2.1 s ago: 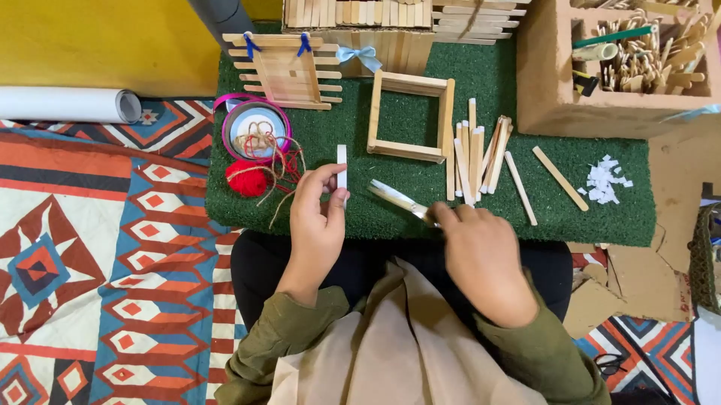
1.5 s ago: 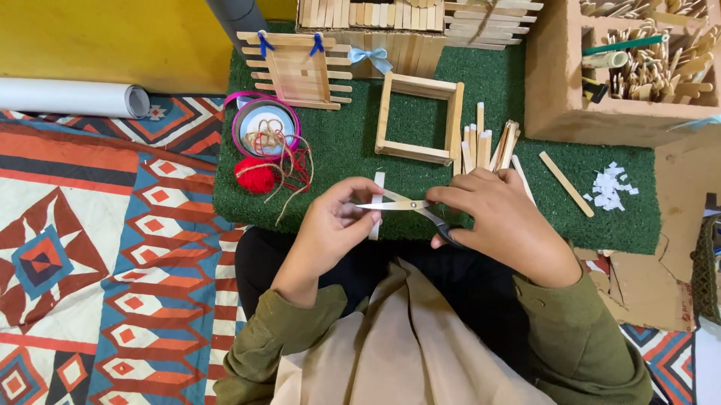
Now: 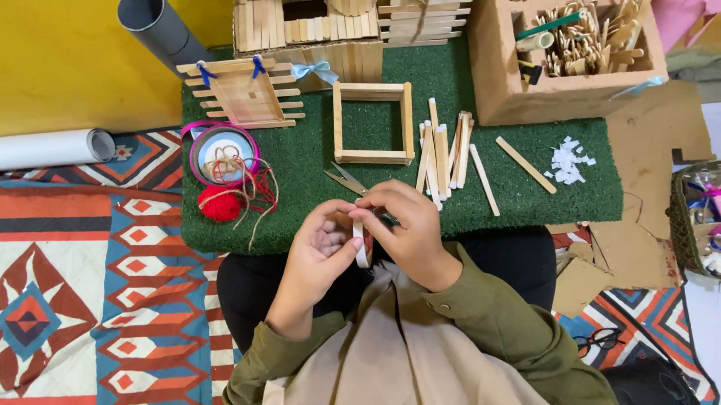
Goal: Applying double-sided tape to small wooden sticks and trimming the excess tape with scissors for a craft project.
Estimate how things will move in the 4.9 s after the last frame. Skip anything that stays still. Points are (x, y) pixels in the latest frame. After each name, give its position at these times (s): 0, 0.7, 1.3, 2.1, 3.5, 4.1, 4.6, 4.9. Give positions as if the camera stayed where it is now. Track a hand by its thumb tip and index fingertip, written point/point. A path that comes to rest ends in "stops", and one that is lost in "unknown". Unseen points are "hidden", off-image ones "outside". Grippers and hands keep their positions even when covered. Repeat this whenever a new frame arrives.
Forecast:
white double-sided tape roll: (362, 241) (362, 214) (324, 188) (324, 188) (324, 188) (316, 182) (316, 187) (323, 192)
black-handled scissors: (360, 189) (360, 189) (360, 189) (360, 189) (360, 189) (360, 189) (384, 207) (396, 205)
wooden craft stick: (484, 180) (484, 173) (431, 212) (383, 233) (423, 220) (472, 160) stops
left hand: (360, 240)/(353, 205) (372, 247)/(342, 185) (422, 250)/(408, 202) (400, 223)/(397, 221) (420, 268)/(415, 213) (328, 197)/(319, 169) (320, 203)/(322, 192) (328, 210)/(324, 193)
right hand: (354, 210)/(356, 207) (463, 197)/(477, 192) (471, 230)/(479, 221) (426, 206)/(422, 212) (452, 233)/(463, 240) (450, 193)/(458, 182) (412, 231)/(400, 204) (425, 240)/(409, 198)

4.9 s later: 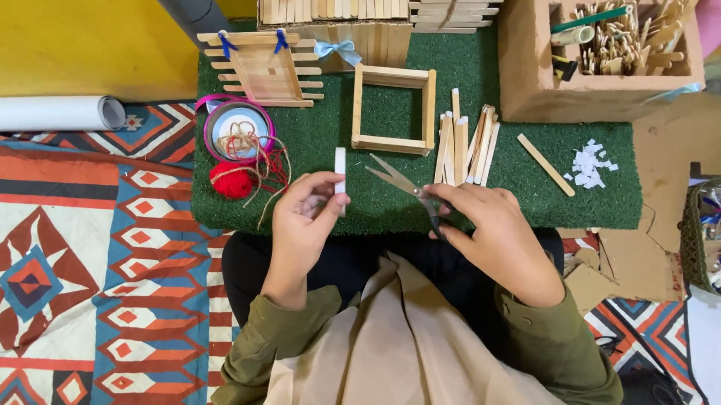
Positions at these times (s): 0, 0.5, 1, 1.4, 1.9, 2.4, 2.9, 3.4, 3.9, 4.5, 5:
white double-sided tape roll: (340, 177) (366, 195) (366, 198) (367, 199) (324, 181) (364, 199) (388, 219) (323, 166) stops
black-handled scissors: (419, 194) (396, 208) (396, 213) (399, 214) (388, 191) (380, 183) (387, 182) stops
wooden craft stick: (545, 165) (545, 165) (545, 165) (545, 165) (545, 165) (545, 165) (545, 165) (549, 158) (421, 205) (417, 213) (412, 267)
left hand: (344, 196)/(342, 178) (366, 217)/(373, 200) (365, 223)/(374, 205) (367, 223)/(376, 207) (329, 204)/(313, 180) (361, 220)/(351, 190) (390, 237)/(386, 198) (344, 181)/(340, 148) (424, 212)/(421, 190) (421, 216)/(422, 221) (422, 231)/(428, 210)
right hand: (441, 233)/(428, 189) (432, 232)/(407, 200) (422, 245)/(408, 205) (429, 239)/(409, 207) (410, 219)/(412, 198) (394, 215)/(390, 204) (388, 198)/(392, 197) (543, 164)/(558, 147) (427, 220)/(446, 204) (424, 206)/(425, 212) (428, 214)/(446, 186)

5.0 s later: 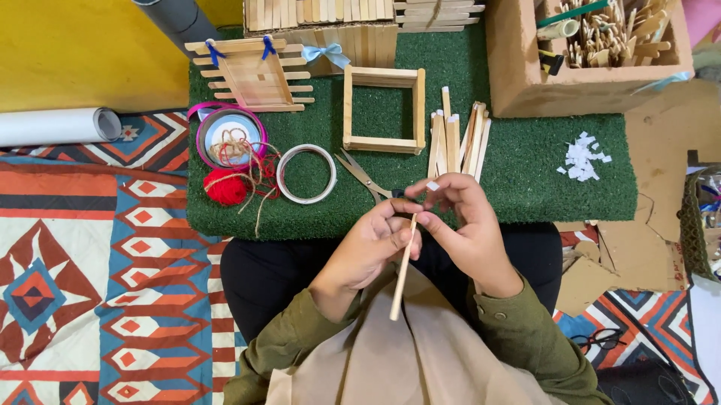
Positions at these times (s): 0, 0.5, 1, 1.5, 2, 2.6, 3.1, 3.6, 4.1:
wooden craft stick: (403, 268) (414, 255) (408, 241) (408, 216) (409, 217) (412, 263) (412, 245) (495, 158) (499, 158)
left hand: (411, 232)/(418, 210) (418, 237)/(420, 230) (412, 230)/(413, 223) (408, 224)/(408, 219) (410, 225)/(411, 223) (417, 238)/(425, 232) (409, 219)/(409, 213) (348, 185)/(338, 159) (323, 177)/(324, 152)
right hand: (416, 215)/(433, 186) (447, 192)/(445, 192) (418, 212)/(420, 221) (417, 209)/(417, 219) (417, 207)/(417, 218) (429, 223)/(419, 217) (442, 211)/(432, 166) (487, 178)/(503, 166) (393, 208)/(394, 191)

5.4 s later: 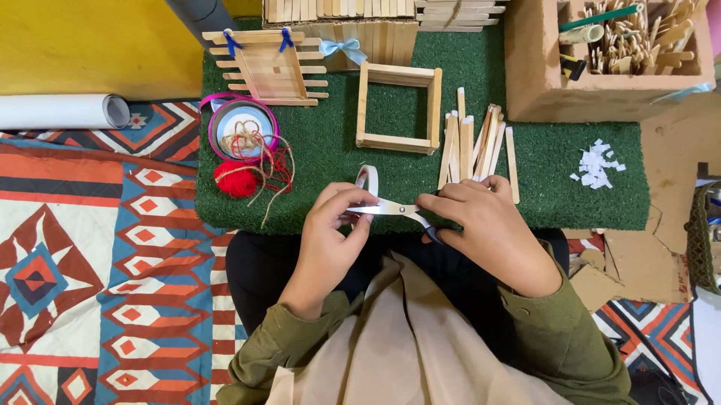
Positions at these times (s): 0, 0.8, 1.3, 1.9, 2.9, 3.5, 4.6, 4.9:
white double-sided tape roll: (366, 191) (344, 183) (355, 190) (359, 190) (322, 168) stops
black-handled scissors: (406, 209) (387, 194) stops
wooden craft stick: (513, 164) (513, 164) (513, 164) (513, 164) (390, 214) (395, 230) (393, 229) (407, 226)
left hand: (370, 216)/(377, 201) (345, 205)/(338, 191) (365, 212)/(363, 192) (376, 209)/(358, 165) (420, 208)/(423, 201) (427, 215)/(421, 218) (422, 213)/(415, 220) (428, 219)/(421, 220)
right hand: (441, 234)/(420, 203) (410, 228)/(418, 204) (374, 190)/(373, 188) (405, 203)/(411, 201) (464, 208)/(477, 198) (450, 205)/(441, 214) (444, 208)/(435, 216) (449, 227)/(443, 220)

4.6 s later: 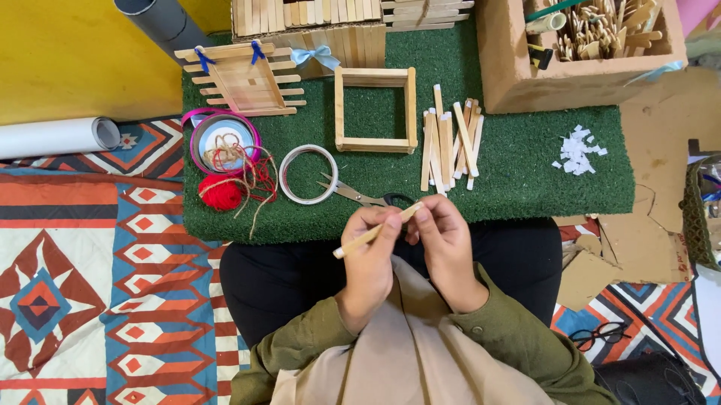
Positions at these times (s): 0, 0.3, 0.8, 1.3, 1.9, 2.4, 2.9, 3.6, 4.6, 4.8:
wooden craft stick: (377, 231) (390, 226) (342, 157) (330, 160) (339, 166) (351, 166) (346, 172) (348, 176) (355, 180) (358, 181)
bunch of taped wooden sticks: (449, 143) (449, 143) (449, 143) (450, 122) (445, 134) stops
left hand: (398, 214)/(392, 221) (408, 219)/(401, 220) (370, 168)/(371, 165) (356, 160)/(355, 154) (374, 169)/(367, 169) (376, 174)/(374, 180) (373, 172)/(369, 177) (372, 172)/(374, 180) (373, 168)/(374, 167) (377, 169)/(374, 168)
right hand: (420, 207)/(413, 216) (422, 226)/(418, 219) (398, 194)/(412, 157) (451, 173)/(443, 152) (370, 178)/(375, 167) (373, 170)/(375, 172) (373, 173)/(377, 172) (382, 168)/(380, 175) (384, 167)/(394, 167) (384, 168)/(392, 165)

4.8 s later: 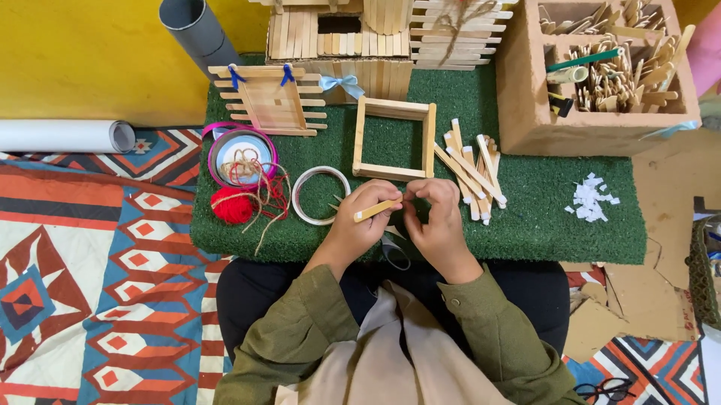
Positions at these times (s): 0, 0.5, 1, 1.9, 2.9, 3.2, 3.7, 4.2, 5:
black-handled scissors: (389, 233) (389, 233) (389, 233) (389, 233) (389, 233) (389, 233) (413, 231) (463, 211) (323, 189)
wooden craft stick: (379, 208) (373, 207) (377, 210) (375, 213) (377, 221) (364, 209) (349, 204) (360, 234) (343, 265)
left hand: (403, 200)/(399, 198) (397, 199)/(397, 197) (400, 199)/(400, 198) (402, 202)/(399, 202) (402, 204)/(401, 206) (384, 194)/(390, 196) (375, 191)/(368, 186) (387, 214)/(377, 224) (369, 256)/(362, 241)
right hand: (407, 199)/(418, 197) (409, 199)/(421, 205) (406, 196)/(417, 200) (405, 197)/(417, 203) (406, 199)/(414, 207) (399, 233)/(414, 228) (437, 275)/(430, 250) (497, 246)/(513, 230) (355, 220)/(338, 204)

